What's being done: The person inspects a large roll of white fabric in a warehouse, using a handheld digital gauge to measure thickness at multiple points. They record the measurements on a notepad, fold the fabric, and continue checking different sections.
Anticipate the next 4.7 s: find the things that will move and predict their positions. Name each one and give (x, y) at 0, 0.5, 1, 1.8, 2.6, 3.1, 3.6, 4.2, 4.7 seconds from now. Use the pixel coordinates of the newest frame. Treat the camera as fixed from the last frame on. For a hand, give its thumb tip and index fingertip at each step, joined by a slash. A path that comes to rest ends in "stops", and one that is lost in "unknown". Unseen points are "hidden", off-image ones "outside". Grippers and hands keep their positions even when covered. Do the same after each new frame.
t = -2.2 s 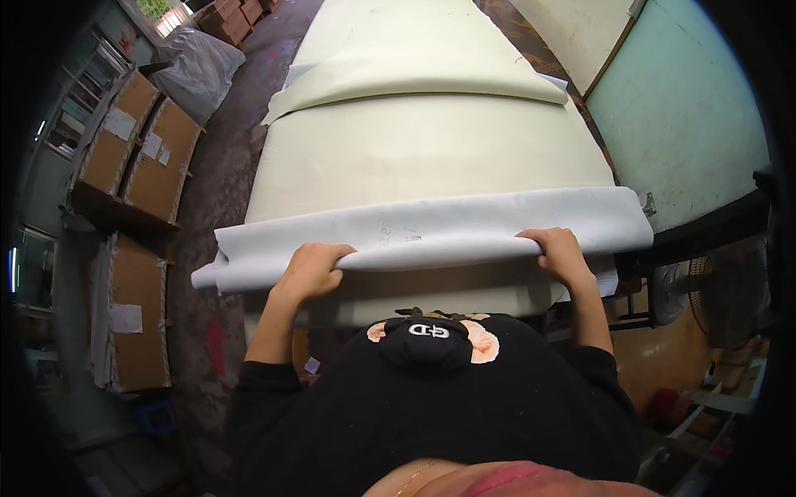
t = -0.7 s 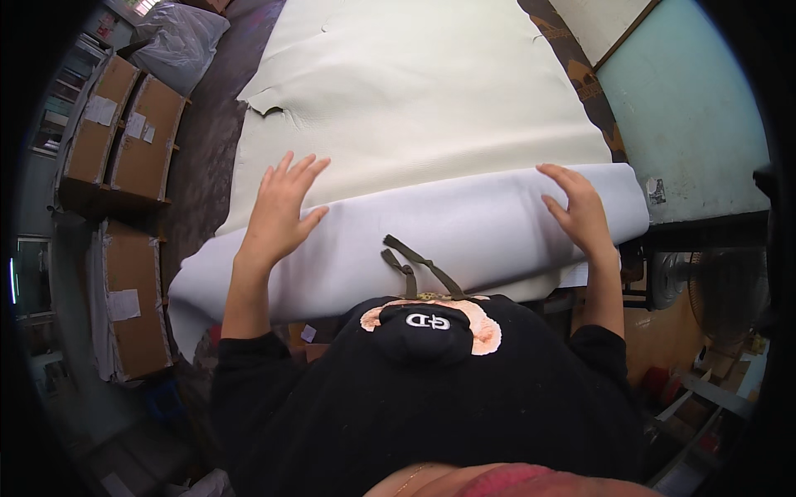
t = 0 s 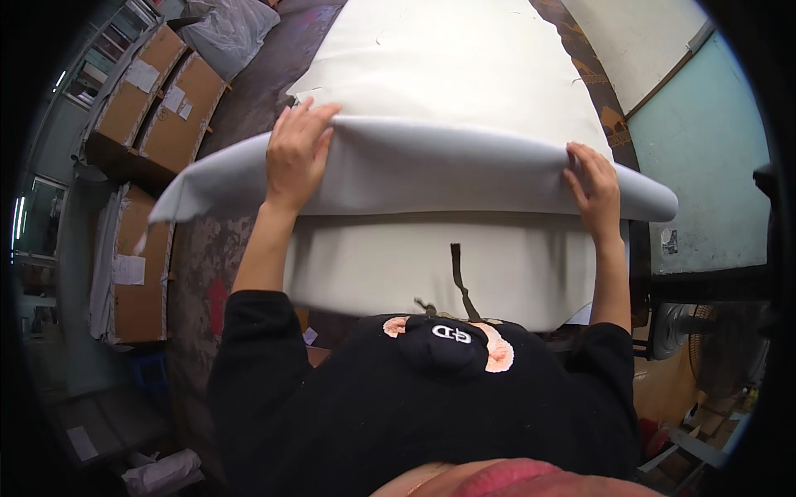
rolled white fabric sheet: (442, 168) (424, 145) (430, 258) (463, 174) (453, 108) (420, 157) (404, 131) (408, 124) (408, 124)
flat cream fabric sheet: (435, 261) (435, 261) (435, 261) (435, 261) (435, 261) (435, 261) (435, 261) (494, 192) (506, 176)
left hand: (336, 147)/(344, 118) (317, 183)/(329, 148) (310, 290)/(315, 269) (327, 196)/(336, 172) (355, 148)/(368, 127) (331, 177)/(328, 166) (385, 204)/(382, 171) (380, 201)/(380, 173) (507, 219)/(510, 228)
right hand: (566, 180)/(566, 154) (506, 170)/(481, 140) (547, 277)/(530, 262) (551, 195)/(539, 193) (491, 202)/(491, 191) (493, 205)/(499, 183) (547, 215)/(550, 205) (612, 295)/(613, 294) (556, 260)/(553, 256)

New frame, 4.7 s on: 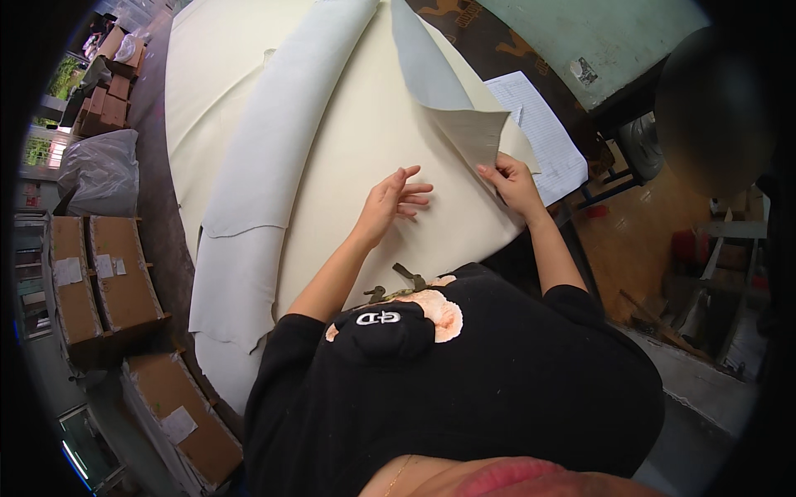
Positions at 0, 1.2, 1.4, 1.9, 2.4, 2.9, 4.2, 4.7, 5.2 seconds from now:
blue ballpoint pen: hidden (507, 131) (522, 105) (532, 105) (528, 103) (529, 103) (538, 97) (546, 94) (544, 94)
left hand: (400, 167)/(415, 169) (465, 174)/(483, 149) stops
right hand: (479, 167)/(474, 164) (509, 105)/(510, 98) (509, 76)/(508, 82) (497, 93)/(507, 107) (495, 96)/(504, 107) (497, 96)/(506, 106) (509, 91)/(518, 103) (516, 87)/(524, 99) (516, 89)/(524, 100)

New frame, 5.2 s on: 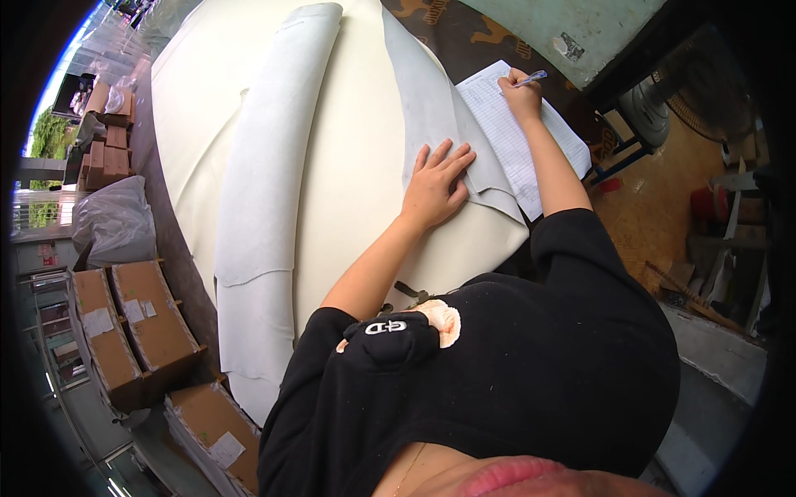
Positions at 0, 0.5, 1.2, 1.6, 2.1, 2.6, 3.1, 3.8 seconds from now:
rolled white fabric sheet: (264, 181) (264, 181) (264, 181) (264, 181) (264, 181) (264, 181) (266, 187) (324, 209)
flat cream fabric sheet: (356, 168) (355, 166) (357, 161) (353, 165) (357, 149) (348, 144) (338, 150) (410, 165)
blue ballpoint pen: (531, 78) (530, 79) (526, 94) (523, 128) (512, 119) hidden hidden hidden
left hand: (458, 183)/(472, 155) (458, 183)/(472, 154) (459, 182)/(471, 154) (443, 186)/(448, 159) (430, 190)/(420, 163) (431, 188)/(421, 163) (224, 232)/(211, 231) (350, 304)/(337, 292)
right hand: (501, 79)/(512, 89) (501, 78)/(512, 88) (495, 77)/(507, 82) (515, 110)/(514, 101) (516, 139)/(522, 122) (502, 128)/(503, 118) (537, 95)/(534, 86) (427, 134)/(438, 104)

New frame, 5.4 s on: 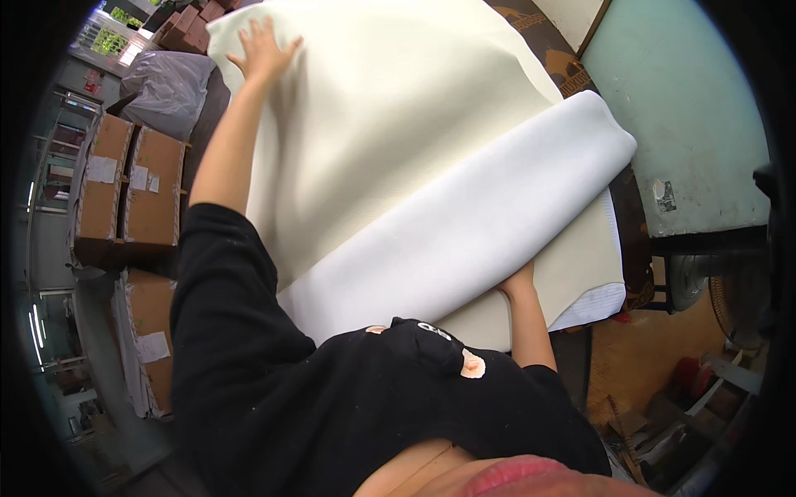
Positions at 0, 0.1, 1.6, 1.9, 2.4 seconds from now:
rolled white fabric sheet: (466, 224) (461, 229) (348, 230) (372, 257) (394, 284)
left hand: (302, 43)/(261, 19) (310, 123)/(280, 104) (99, 138)/(107, 135) unknown
right hand: (477, 257)/(494, 229) (476, 259)/(493, 228) outside unknown

